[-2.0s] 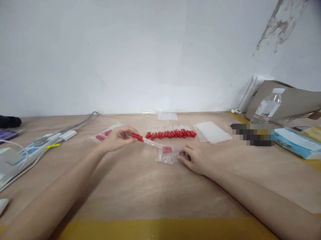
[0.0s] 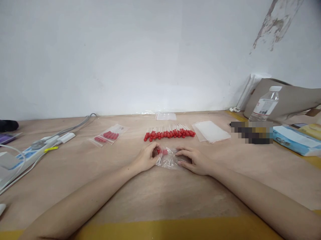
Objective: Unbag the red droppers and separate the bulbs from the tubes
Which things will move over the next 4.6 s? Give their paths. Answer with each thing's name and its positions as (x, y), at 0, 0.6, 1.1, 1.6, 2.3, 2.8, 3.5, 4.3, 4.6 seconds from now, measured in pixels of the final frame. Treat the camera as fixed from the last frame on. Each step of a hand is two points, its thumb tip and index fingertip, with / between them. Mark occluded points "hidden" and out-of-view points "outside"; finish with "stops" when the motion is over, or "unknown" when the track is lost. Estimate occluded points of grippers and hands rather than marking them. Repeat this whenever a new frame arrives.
clear zip bag: (170, 159) (168, 160) (168, 160) (168, 160) (169, 162) (171, 164) (206, 131) stops
clear zip bag: (114, 133) (114, 133) (114, 133) (114, 133) (114, 133) (114, 133) (114, 132) (122, 126) (168, 151)
pair of red-bulb droppers: (167, 153) (161, 152) (135, 118) (160, 130) hidden hidden hidden hidden hidden
left hand: (162, 155)/(161, 151) (155, 155)/(157, 153) (132, 119)/(133, 116) (165, 133)/(163, 134) (160, 173)/(168, 157) (160, 174)/(166, 154) (119, 138)/(113, 133) (116, 126)/(119, 128) (154, 149)/(157, 148)
right hand: (180, 163)/(175, 156) (180, 163)/(175, 155) (180, 163)/(175, 155) (180, 163)/(176, 155) (180, 164)/(174, 153) (178, 155)/(184, 155) (217, 126)/(225, 123) (196, 139)/(195, 135) (185, 156)/(185, 139)

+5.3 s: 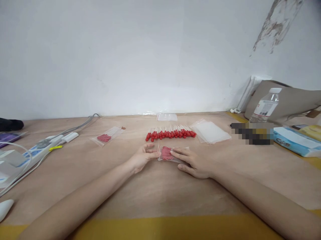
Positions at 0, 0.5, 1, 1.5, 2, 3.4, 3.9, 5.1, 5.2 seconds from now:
clear zip bag: (172, 155) (173, 156) (173, 162) (174, 161) (177, 166) (173, 164) (170, 157) stops
left hand: (161, 153)/(156, 145) (163, 156)/(161, 152) (164, 159)/(162, 154) (158, 158)/(162, 152) (160, 158)/(161, 159) (155, 160)/(156, 164) (157, 161)/(162, 160) (161, 163)/(164, 149) (161, 159)/(165, 151)
right hand: (180, 168)/(171, 152) (172, 154)/(167, 152) (162, 152)/(159, 155) (167, 150)/(165, 153) (162, 159)/(162, 158) (162, 159)/(163, 160) (178, 164)/(175, 156) (178, 164)/(174, 152) (178, 163)/(174, 152)

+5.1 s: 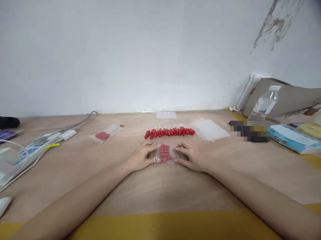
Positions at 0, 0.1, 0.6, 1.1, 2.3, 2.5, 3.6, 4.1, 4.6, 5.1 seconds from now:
bunch of red-bulb droppers: (170, 157) (170, 157) (169, 155) (168, 155) (158, 153) (135, 139) (142, 133) (143, 133) (143, 133) hidden
pair of red-bulb droppers: (170, 148) (170, 148) (170, 148) (170, 148) (170, 148) (170, 148) (170, 148) (170, 148) (167, 151) (153, 144)
left hand: (160, 160)/(163, 147) (160, 157)/(164, 149) (165, 160)/(168, 152) (161, 157)/(163, 156) (152, 155)/(155, 153) (133, 139)/(134, 137) (146, 139)/(140, 131) (160, 154)/(164, 150) (163, 154)/(162, 152) (150, 144)/(149, 142)
right hand: (177, 161)/(173, 150) (177, 160)/(173, 150) (175, 155)/(173, 148) (176, 154)/(173, 147) (177, 155)/(173, 148) stops

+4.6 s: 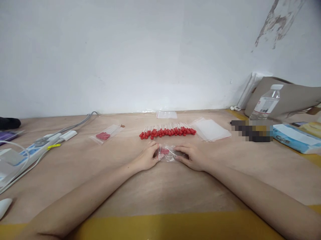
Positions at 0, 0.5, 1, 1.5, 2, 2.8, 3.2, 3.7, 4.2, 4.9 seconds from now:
clear zip bag: (170, 153) (169, 153) (170, 153) (170, 153) (168, 155) (171, 157) (177, 153) (207, 129) (210, 128) (210, 128)
clear zip bag: (107, 134) (107, 134) (107, 134) (107, 134) (107, 134) (107, 134) (107, 134) (109, 132) (108, 130) (167, 155)
pair of red-bulb droppers: (168, 151) (154, 144) (141, 124) (146, 132) (143, 133) (143, 133) hidden hidden hidden hidden
left hand: (164, 154)/(162, 153) (151, 145)/(149, 142) (141, 127)/(143, 125) (148, 134)/(150, 132) (160, 154)/(166, 144) (161, 169)/(163, 149) (151, 153)/(154, 138) (117, 135)/(110, 131) (106, 131)/(107, 133) (167, 162)/(169, 163)
right hand: (177, 158)/(172, 149) (178, 158)/(173, 150) (178, 158)/(173, 150) (178, 158)/(173, 150) (178, 159)/(172, 150) (179, 152)/(179, 143) (183, 148)/(188, 148) (216, 125)/(226, 123) (193, 138)/(193, 135) (180, 154)/(178, 147)

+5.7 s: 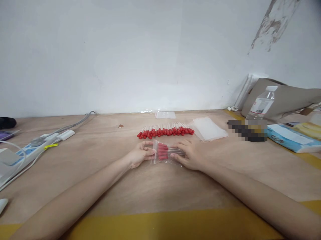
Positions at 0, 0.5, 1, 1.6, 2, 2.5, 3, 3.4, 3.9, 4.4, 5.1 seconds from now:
clear zip bag: (169, 153) (173, 160) (170, 166) (167, 155) (164, 154) (167, 154) (169, 154) (170, 153) (170, 154) (170, 154) (172, 152)
left hand: (158, 152)/(154, 144) (162, 156)/(160, 148) (162, 156)/(161, 153) (155, 151)/(155, 150) (154, 153)/(158, 153) (159, 158)/(166, 155) (162, 158)/(167, 156) (159, 158)/(167, 154) (160, 159)/(169, 154) (160, 157)/(169, 153) (163, 157)/(169, 152)
right hand: (173, 157)/(171, 149) (161, 149)/(156, 153) (162, 151)/(160, 155) (169, 148)/(166, 145) (174, 158)/(171, 153) (175, 157)/(172, 151) (177, 157)/(172, 150) stops

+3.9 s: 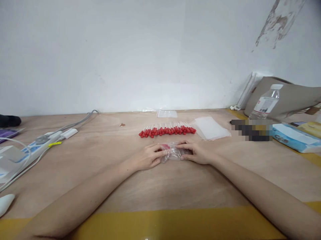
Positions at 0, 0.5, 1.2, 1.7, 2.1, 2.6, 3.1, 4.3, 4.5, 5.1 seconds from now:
bunch of red-bulb droppers: (168, 153) (168, 154) (169, 151) (168, 151) (155, 149) (152, 152) (131, 118) (140, 129) (141, 128) (139, 131)
left hand: (161, 157)/(170, 153) (161, 155)/(170, 152) (164, 155)/(171, 151) (163, 153)/(170, 150) (148, 150)/(155, 148) (146, 152)/(152, 150) (129, 122)/(130, 117) (143, 128)/(142, 128) (142, 127)/(142, 128) (136, 131)/(136, 131)

